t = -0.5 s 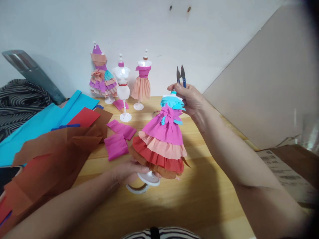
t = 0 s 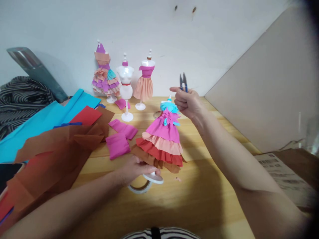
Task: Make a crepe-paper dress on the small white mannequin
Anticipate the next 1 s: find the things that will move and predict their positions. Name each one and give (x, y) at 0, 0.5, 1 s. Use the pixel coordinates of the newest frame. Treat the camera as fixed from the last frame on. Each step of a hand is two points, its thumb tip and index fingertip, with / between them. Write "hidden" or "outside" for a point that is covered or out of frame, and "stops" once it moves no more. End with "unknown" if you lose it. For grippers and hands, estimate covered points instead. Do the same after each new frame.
blue-handled thread snips: (184, 88) (171, 188) (186, 181)
left hand: (158, 170)/(157, 171) (159, 168)/(158, 162) (160, 171)/(158, 170)
right hand: (174, 91)/(173, 90) (175, 173)/(160, 169) (177, 170)/(172, 173)

